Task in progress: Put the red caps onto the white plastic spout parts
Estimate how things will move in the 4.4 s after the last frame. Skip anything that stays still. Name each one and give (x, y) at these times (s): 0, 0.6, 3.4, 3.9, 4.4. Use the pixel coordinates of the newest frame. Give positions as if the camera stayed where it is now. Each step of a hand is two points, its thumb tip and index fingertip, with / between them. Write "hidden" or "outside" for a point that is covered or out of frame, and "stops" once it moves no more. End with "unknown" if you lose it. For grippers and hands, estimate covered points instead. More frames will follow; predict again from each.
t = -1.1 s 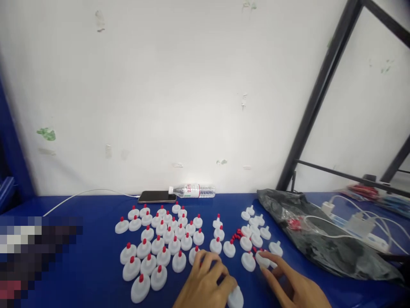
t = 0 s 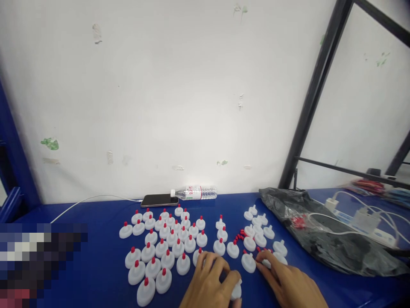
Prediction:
white plastic spout part: (235, 289) (236, 286) hidden (210, 254) (210, 257)
left hand: (237, 294)/(237, 279) (236, 292)/(237, 268) unknown
right hand: (262, 263)/(256, 265) (244, 273)/(242, 273) (256, 260)/(249, 249) unknown

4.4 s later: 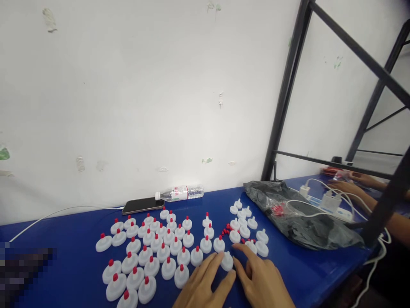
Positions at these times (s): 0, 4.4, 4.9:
white plastic spout part: (226, 261) hidden (228, 275)

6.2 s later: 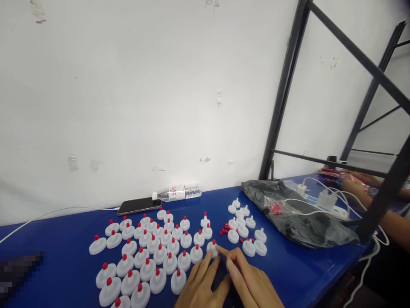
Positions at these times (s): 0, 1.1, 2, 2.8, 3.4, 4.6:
white plastic spout part: (213, 249) (203, 243) (199, 243) stops
white spout part with red cap: (205, 222) (205, 222) (202, 218) (199, 212) stops
white spout part with red cap: (207, 232) (207, 232) (207, 232) (199, 230) stops
left hand: (226, 300)/(235, 268) (230, 307)/(235, 263) (227, 306)/(226, 268) (225, 303)/(225, 269) (226, 302)/(226, 268) (222, 301)/(223, 267)
right hand: (230, 265)/(222, 268) (232, 264)/(224, 263) (205, 215)/(207, 210) (200, 216)/(202, 211) (210, 211)/(200, 200) (211, 201)/(218, 213)

